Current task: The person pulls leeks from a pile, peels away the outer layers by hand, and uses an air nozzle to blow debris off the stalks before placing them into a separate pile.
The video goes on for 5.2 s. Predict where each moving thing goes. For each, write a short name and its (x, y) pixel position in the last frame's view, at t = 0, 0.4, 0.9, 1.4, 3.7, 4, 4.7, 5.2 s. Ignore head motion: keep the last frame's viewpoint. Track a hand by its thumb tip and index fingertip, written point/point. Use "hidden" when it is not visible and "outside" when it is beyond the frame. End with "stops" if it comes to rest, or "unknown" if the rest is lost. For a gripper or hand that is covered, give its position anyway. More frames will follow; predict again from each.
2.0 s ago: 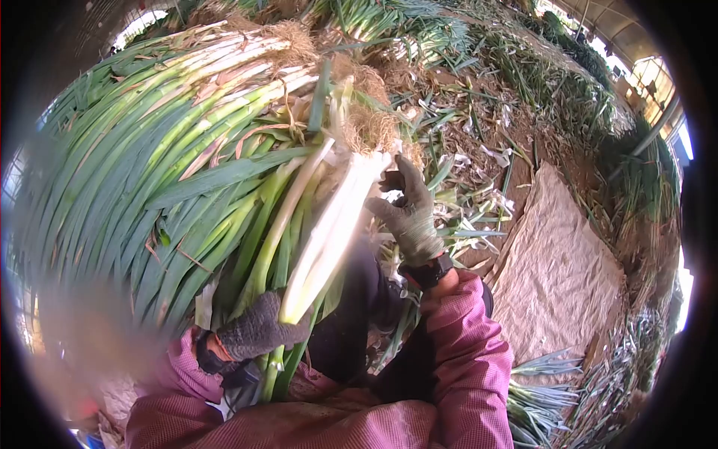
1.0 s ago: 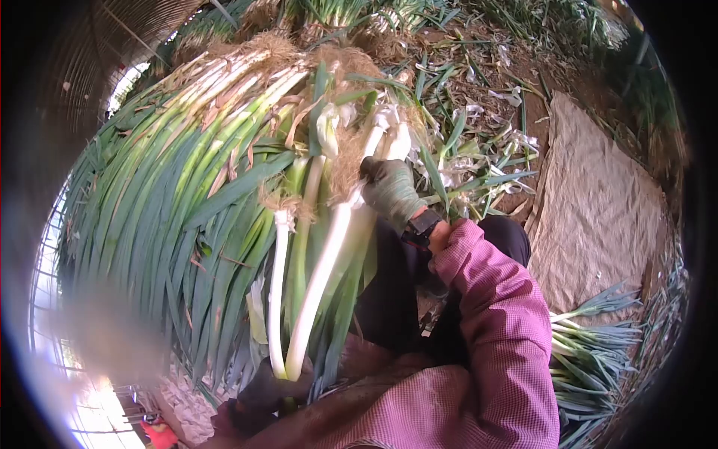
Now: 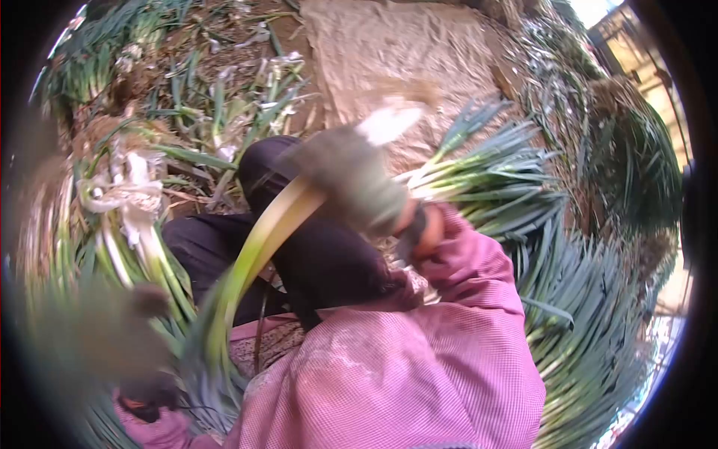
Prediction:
bunch of leeks: (256, 253) (476, 218) (441, 196) hidden hidden hidden hidden hidden
bunch of leeks: (123, 275) (129, 289) (133, 299) (163, 329) (434, 176) hidden hidden hidden
clump of leek skins and leaves: hidden hidden hidden hidden (114, 246) (50, 204) (152, 99) hidden
bunch of leeks: hidden hidden hidden hidden (153, 271) (153, 271) (152, 261) (152, 253)
left hand: (150, 327)/(140, 297) (129, 289)/(115, 281) (140, 296)/(133, 286) (196, 353)/(191, 343) (115, 242)/(108, 236) (44, 193)/(50, 192) (89, 185)/(94, 182) (50, 134)/(53, 119)
right hand: (325, 181)/(312, 164) (449, 217)/(449, 219) (404, 199)/(411, 198) (136, 234)/(110, 181) (411, 177)/(412, 169) (173, 203)/(149, 195) (143, 235)/(132, 233) (148, 211)/(136, 211)

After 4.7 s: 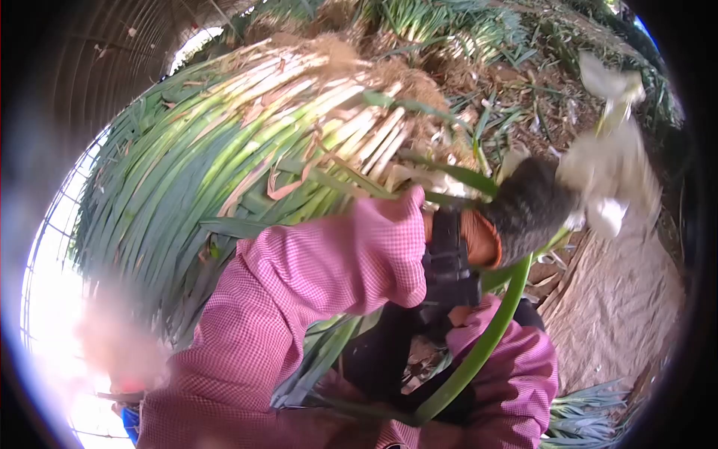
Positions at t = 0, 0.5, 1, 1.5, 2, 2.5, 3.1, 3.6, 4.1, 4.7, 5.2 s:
bunch of leeks: (374, 295) (386, 298) (385, 305) (373, 300) (321, 327) (339, 320) (343, 328) (317, 329) (318, 333) (333, 341) (321, 343)
left hand: (413, 177)/(414, 172) (391, 39)/(406, 32) (403, 291)/(401, 259) (383, 340)/(392, 318) (321, 368)/(342, 340) (351, 349)/(354, 324) (353, 356)/(352, 340) (327, 355)/(327, 338) (333, 354)/(329, 335) (342, 359)/(333, 337) (330, 374)/(330, 357)
right hand: (388, 257)/(381, 241) (421, 258)/(414, 245) (435, 260)/(422, 240) (433, 211)/(434, 192) (487, 212)/(490, 213) (419, 229)/(420, 227) (469, 210)/(474, 212) (460, 235)/(467, 213) (498, 185)/(501, 183) (504, 196)/(516, 177) (433, 216)/(431, 206)

